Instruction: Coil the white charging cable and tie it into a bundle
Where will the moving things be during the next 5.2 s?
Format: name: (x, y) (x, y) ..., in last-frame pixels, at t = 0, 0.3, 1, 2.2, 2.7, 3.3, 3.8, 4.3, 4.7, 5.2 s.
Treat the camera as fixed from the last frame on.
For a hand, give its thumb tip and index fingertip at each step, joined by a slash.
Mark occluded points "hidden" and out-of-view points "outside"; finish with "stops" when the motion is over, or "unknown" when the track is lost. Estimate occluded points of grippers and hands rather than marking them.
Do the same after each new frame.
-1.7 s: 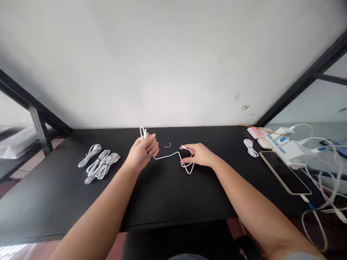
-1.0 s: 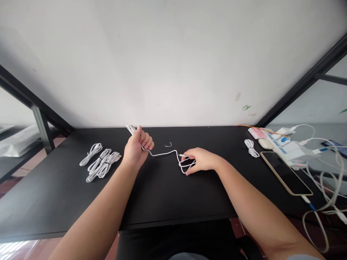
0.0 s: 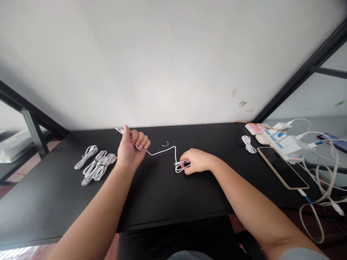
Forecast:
white charging cable: (164, 150) (165, 151) (168, 146) (175, 143) (173, 141) (167, 133) (165, 132) (165, 132) (167, 133) (171, 136)
left hand: (126, 123)/(132, 144) (125, 123)/(131, 144) (147, 128)/(143, 147) (157, 152)/(153, 155) (166, 143)/(155, 151) (147, 129)/(156, 135) (143, 128)/(151, 136) (149, 130)/(153, 137) (152, 130)/(153, 141) (161, 136)/(164, 144)
right hand: (187, 172)/(185, 170) (187, 174)/(186, 170) (181, 145)/(189, 148) (187, 139)/(190, 147) (182, 143)/(186, 150) (180, 154)/(174, 156) (180, 165)/(176, 170) (180, 164)/(177, 169) (180, 165)/(177, 169) (178, 162)/(178, 166)

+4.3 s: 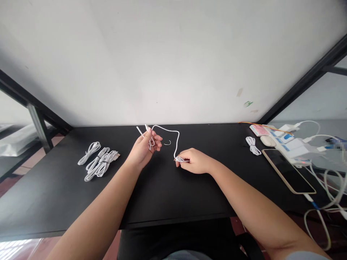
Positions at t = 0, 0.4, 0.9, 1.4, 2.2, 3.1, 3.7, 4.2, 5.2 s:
white charging cable: (168, 131) (170, 131) (173, 135) (174, 140) (175, 145) (175, 146) (176, 146) (179, 142) (177, 150)
left hand: (152, 128)/(155, 136) (155, 129)/(156, 139) (164, 135)/(167, 142) (168, 139)/(172, 148) (176, 150)/(172, 156) (175, 149)/(172, 156) (178, 155)/(173, 159) (174, 147)/(162, 156) (174, 146)/(166, 153)
right hand: (182, 164)/(179, 168) (182, 164)/(179, 168) (180, 162)/(180, 165) (178, 159)/(187, 162) (177, 159)/(183, 163) (177, 161)/(183, 163) (178, 153)/(185, 159) (188, 138)/(188, 145) (181, 146)/(183, 155)

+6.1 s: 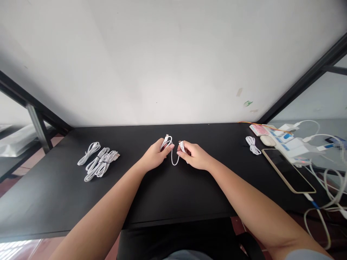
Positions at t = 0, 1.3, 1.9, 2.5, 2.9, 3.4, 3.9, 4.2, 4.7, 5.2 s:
right hand: (178, 153)/(181, 154) (176, 160)/(178, 157) stops

